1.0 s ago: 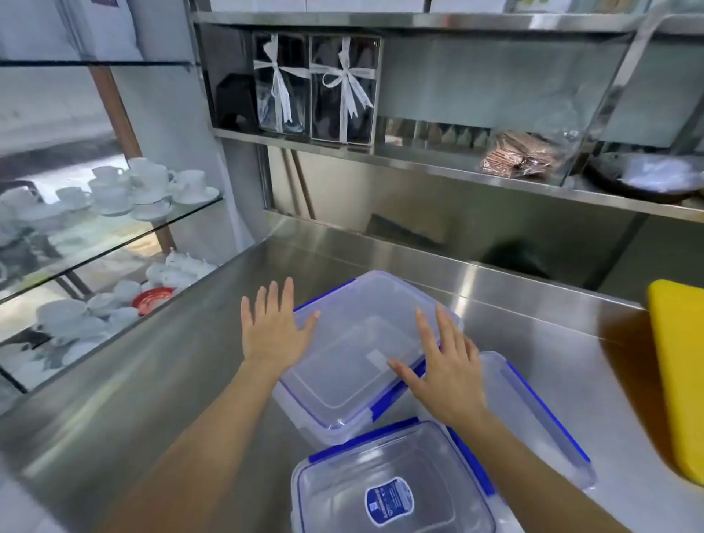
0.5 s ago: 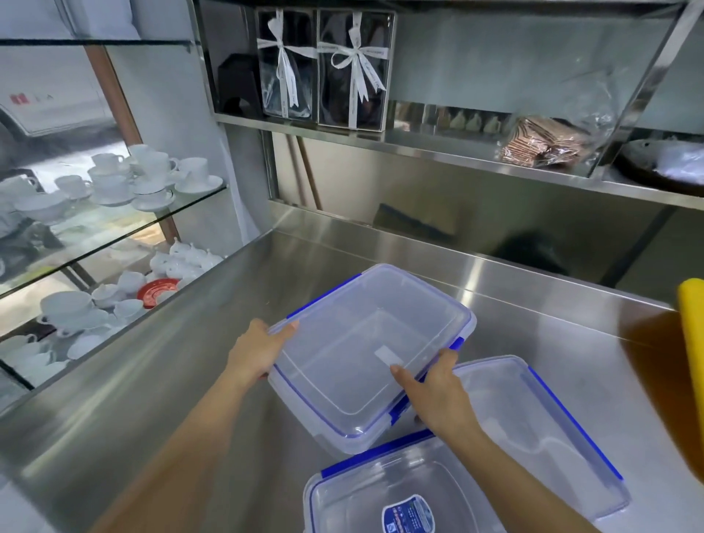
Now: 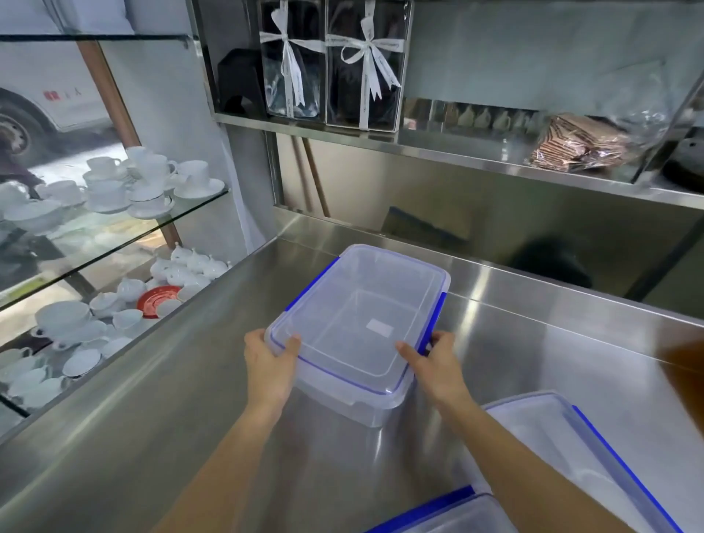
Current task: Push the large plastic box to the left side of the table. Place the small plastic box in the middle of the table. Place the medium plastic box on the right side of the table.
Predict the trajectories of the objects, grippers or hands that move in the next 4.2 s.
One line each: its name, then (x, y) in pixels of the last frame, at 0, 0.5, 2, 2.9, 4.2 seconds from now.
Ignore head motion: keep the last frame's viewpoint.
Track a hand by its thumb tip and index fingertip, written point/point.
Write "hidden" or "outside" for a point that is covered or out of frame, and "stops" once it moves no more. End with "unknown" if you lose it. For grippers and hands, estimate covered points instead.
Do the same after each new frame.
large clear plastic box with blue clips: (363, 325) (374, 317) (350, 308) stops
small clear plastic box with blue clips: (572, 470) (572, 470) (568, 484) (520, 360) (517, 346)
left hand: (297, 338)/(277, 339) (312, 324)/(288, 326) (596, 497)/(543, 427) (510, 393)/(498, 352) outside
right hand: (398, 344)/(423, 336) (421, 327)/(439, 325) (609, 485)/(640, 456) (564, 407)/(574, 369) outside

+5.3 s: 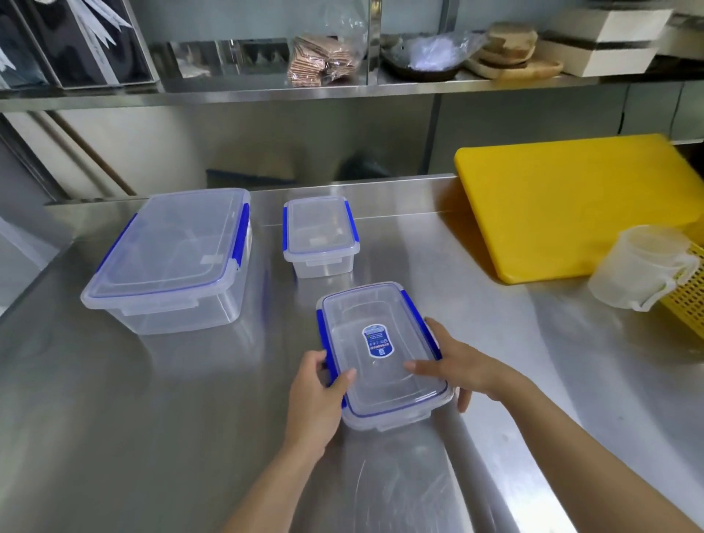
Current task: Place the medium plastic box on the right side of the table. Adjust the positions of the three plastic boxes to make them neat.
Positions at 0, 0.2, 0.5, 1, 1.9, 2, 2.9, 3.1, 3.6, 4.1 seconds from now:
large clear plastic box with blue clips: (176, 258) (176, 258) (176, 258) (176, 258) (176, 258) (176, 258) (176, 258) (176, 258) (179, 265) (205, 259)
small clear plastic box with blue clips: (320, 234) (320, 234) (320, 234) (320, 234) (320, 234) (320, 234) (267, 207) (276, 178) stops
medium clear plastic box with blue label: (380, 354) (405, 314) (418, 265) (422, 206) (447, 161) (352, 171) stops
left hand: (351, 368)/(338, 358) (408, 340)/(374, 306) (428, 303)/(382, 262) (421, 249)/(396, 221) (422, 220)/(395, 204) (370, 213)/(352, 204) (250, 236)/(235, 239) (234, 215)/(210, 207) (128, 259)/(92, 264) (158, 250)/(124, 247)
right hand: (402, 367)/(411, 322) (429, 317)/(440, 291) (423, 300)/(436, 251) (421, 245)/(425, 208) (435, 224)/(451, 188) (412, 217)/(424, 186) (293, 264)/(295, 226) (276, 236)/(287, 205) (184, 257)/(213, 229) (215, 260)/(239, 230)

